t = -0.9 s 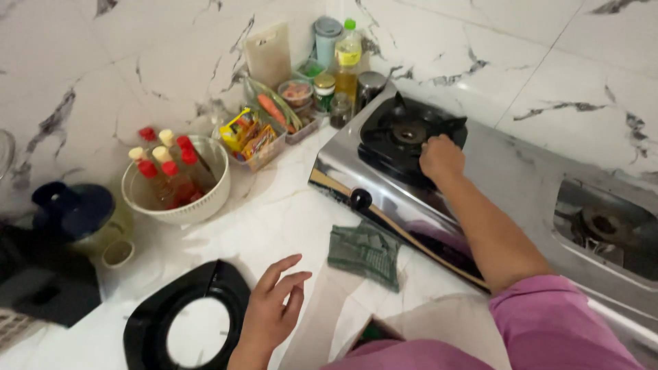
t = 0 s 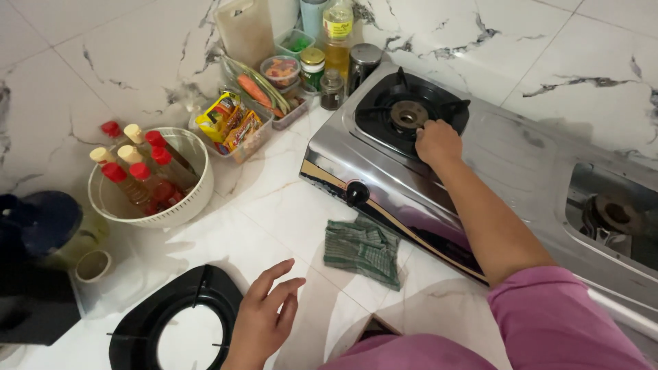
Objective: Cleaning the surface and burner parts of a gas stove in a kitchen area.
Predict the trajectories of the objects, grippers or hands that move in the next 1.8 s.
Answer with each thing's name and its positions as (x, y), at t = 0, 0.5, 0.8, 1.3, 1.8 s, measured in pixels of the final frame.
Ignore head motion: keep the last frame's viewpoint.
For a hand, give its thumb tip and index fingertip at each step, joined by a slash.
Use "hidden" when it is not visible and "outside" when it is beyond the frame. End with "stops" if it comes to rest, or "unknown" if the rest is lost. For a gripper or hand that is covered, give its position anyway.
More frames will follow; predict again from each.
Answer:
black square burner grate: (411, 115) (398, 126) stops
black square burner grate: (185, 334) (185, 334) (185, 334) (185, 321) (216, 311)
left hand: (293, 295)/(300, 282) outside/(164, 364) outside outside outside
right hand: (418, 131)/(426, 132) (300, 224)/(298, 217) (224, 347)/(225, 324) (218, 320)/(232, 311) (260, 308)/(273, 303)

